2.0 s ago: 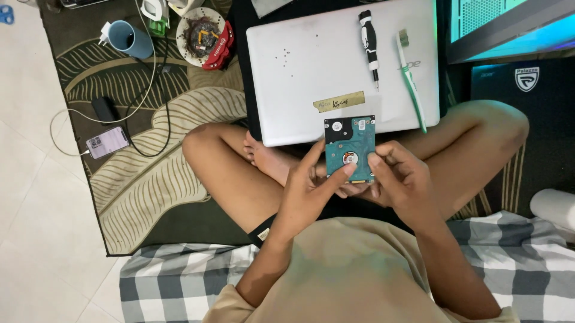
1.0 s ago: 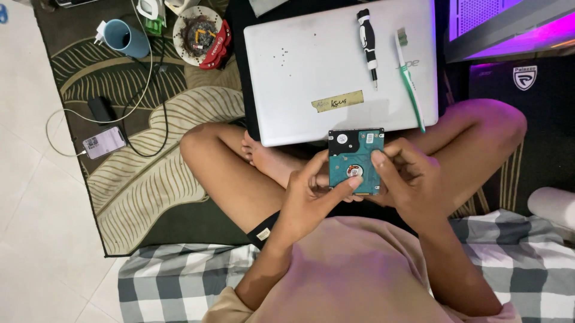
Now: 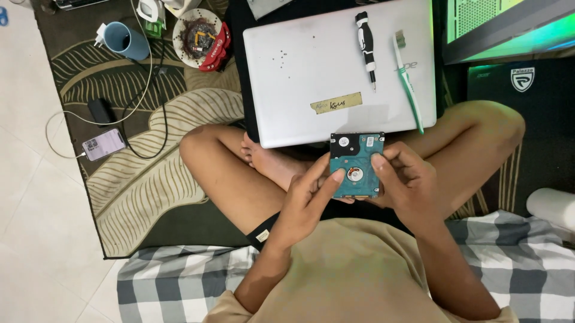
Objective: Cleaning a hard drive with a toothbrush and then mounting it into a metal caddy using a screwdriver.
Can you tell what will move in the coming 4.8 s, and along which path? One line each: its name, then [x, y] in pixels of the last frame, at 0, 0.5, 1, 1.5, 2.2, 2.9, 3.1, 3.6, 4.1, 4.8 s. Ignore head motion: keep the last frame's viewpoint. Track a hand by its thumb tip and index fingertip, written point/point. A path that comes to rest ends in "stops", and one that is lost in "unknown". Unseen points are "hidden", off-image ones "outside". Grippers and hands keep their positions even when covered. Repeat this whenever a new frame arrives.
hard drive with teal circuit board: [357, 165] [358, 163] [364, 164] [366, 161] [365, 159] [341, 127] [341, 117] [336, 93] stops
left hand: [342, 171]/[351, 140] [347, 172]/[353, 138] [346, 186]/[352, 146] [336, 180]/[349, 147] [356, 193]/[347, 140] [338, 156]/[325, 122] [339, 148]/[329, 126] [216, 154]/[226, 157] [220, 148]/[221, 142] [226, 186]/[212, 179]
right hand: [378, 157]/[380, 166] [380, 155]/[378, 165] [390, 154]/[384, 164] [391, 148]/[385, 159] [387, 147]/[386, 158] [363, 139]/[362, 134] [361, 127]/[360, 123] [355, 102]/[358, 96] [353, 103]/[361, 96] [474, 236]/[466, 258]

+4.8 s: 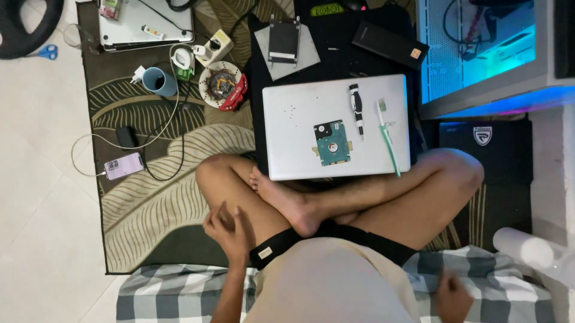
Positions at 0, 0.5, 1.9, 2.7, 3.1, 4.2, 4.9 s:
black and white screwdriver: [357, 108] [357, 108] [355, 105] [386, 173] [306, 169] [245, 173] [245, 171]
silver screwdriver bit: [362, 138] [362, 138] hidden hidden hidden [341, 66] [340, 67]
left hand: [237, 210]/[224, 204] [239, 222]/[216, 217] [240, 219]/[217, 216] [365, 182]/[362, 156] [295, 153]/[310, 166] [223, 163]/[237, 164] [228, 164]/[245, 170]
right hand: [447, 267]/[440, 287] [418, 269]/[423, 278] [354, 114]/[367, 115] [374, 176]/[374, 169] [334, 189]/[334, 185] [352, 68]/[351, 62] [371, 70]/[366, 76]

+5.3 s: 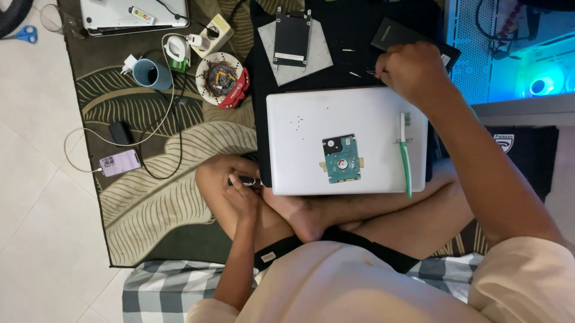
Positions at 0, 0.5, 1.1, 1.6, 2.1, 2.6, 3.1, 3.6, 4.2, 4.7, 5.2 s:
black and white screwdriver: [245, 180] [245, 181] [246, 181] [214, 200] [295, 223] [318, 232] [305, 220] [388, 195] [404, 197] [403, 197] [401, 193]
dark screwdriver bit: [371, 73] [371, 73] [374, 82] [405, 214] [419, 251] [387, 230] [350, 224] hidden hidden hidden hidden
left hand: [229, 176]/[249, 178] [229, 177]/[248, 177] [229, 179]/[245, 177] [189, 207]/[220, 211] [256, 226]/[302, 213] [287, 234]/[326, 222] [286, 206]/[316, 212] [324, 124]/[327, 116] [327, 108]/[324, 110] [327, 109]/[325, 107] [298, 143]/[295, 139]
right hand: [384, 73]/[381, 73] [384, 75]/[381, 74] [378, 95]/[376, 81] [406, 224]/[402, 186] [421, 259]/[421, 244] [380, 231]/[386, 228] [340, 225]/[351, 201] [378, 210]/[379, 204] [394, 214]/[393, 203] [392, 213]/[392, 207] [391, 210]/[389, 200]

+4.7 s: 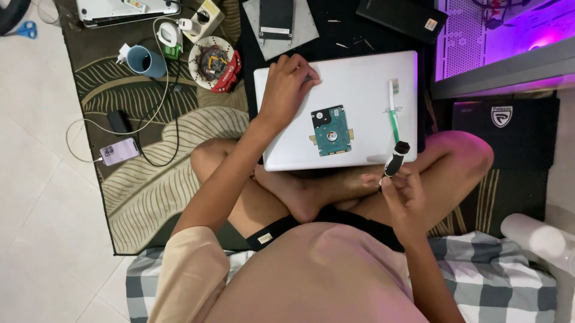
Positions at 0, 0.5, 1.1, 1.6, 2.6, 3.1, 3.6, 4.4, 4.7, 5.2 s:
black and white screwdriver: [395, 161] [393, 159] [389, 160] [389, 159] [388, 158] [392, 162] [396, 164] [326, 138] [215, 158] [224, 154]
left hand: [318, 81]/[316, 79] [289, 115]/[286, 110] [291, 116]/[282, 115] [300, 93]/[294, 94] [264, 90]/[263, 85] [265, 56]/[274, 57] [268, 58]/[273, 58] [261, 104]/[276, 97] [198, 148]/[217, 140] [216, 152]/[226, 164]
right hand: [385, 178]/[385, 173] [383, 176]/[382, 167] [382, 178]/[380, 169] [383, 177]/[381, 166] [381, 172]/[376, 166] [384, 176]/[382, 172] [387, 178]/[385, 173] [330, 158]/[335, 146] [277, 115]/[269, 110] [290, 59]/[289, 68]

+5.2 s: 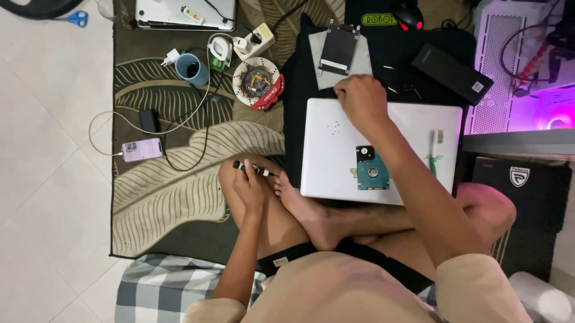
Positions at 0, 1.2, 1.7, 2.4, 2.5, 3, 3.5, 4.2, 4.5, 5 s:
black and white screwdriver: [253, 169] [255, 168] [255, 168] [255, 167] [255, 168] [254, 168] [249, 174] [396, 218] [416, 221] [428, 219]
left hand: [246, 166]/[252, 178] [248, 163]/[252, 178] [248, 163]/[254, 176] [249, 163]/[254, 176] [248, 164]/[255, 176] [245, 162]/[255, 172] [240, 171]/[250, 175] [338, 160]/[343, 154] [328, 133]/[325, 123] [329, 130]/[325, 125]
right hand: [341, 92]/[338, 100] [341, 87]/[338, 92] [344, 90]/[340, 94] [345, 90]/[344, 92] [345, 89]/[347, 95] [361, 107]/[364, 105] [387, 121]/[384, 121] [393, 236]/[417, 194] [408, 236]/[433, 197] [415, 233]/[445, 198]

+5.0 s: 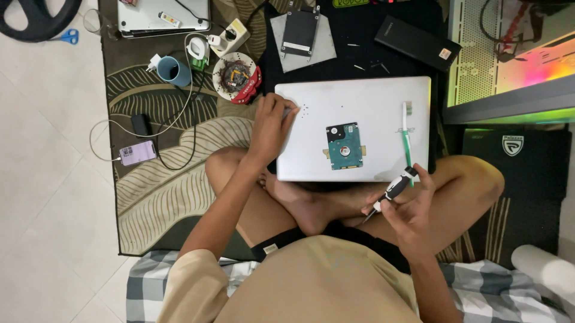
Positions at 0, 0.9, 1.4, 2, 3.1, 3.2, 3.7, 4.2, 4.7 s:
black and white screwdriver: [395, 188] [419, 211] [417, 211] [408, 209] [423, 222] [424, 222] [422, 216] [441, 196] [398, 160]
dark screwdriver bit: [366, 221] [364, 178] [365, 178] [364, 178] [367, 179] [367, 180] [366, 176] [379, 171] [367, 158]
left hand: [297, 110]/[293, 106] [354, 174]/[361, 159] [357, 178]/[359, 163] [356, 174]/[355, 158] [362, 176]/[372, 170] [363, 177]/[372, 171] [361, 179]/[371, 172] [346, 159]/[352, 150] [358, 155]/[361, 135]
right hand: [383, 202]/[412, 165] [460, 224]/[383, 190] [461, 237]/[387, 193] [455, 217]/[384, 177] [455, 225]/[403, 194] [456, 227]/[403, 195] [482, 234]/[393, 184] [497, 223]/[421, 187] [390, 169]/[429, 156]

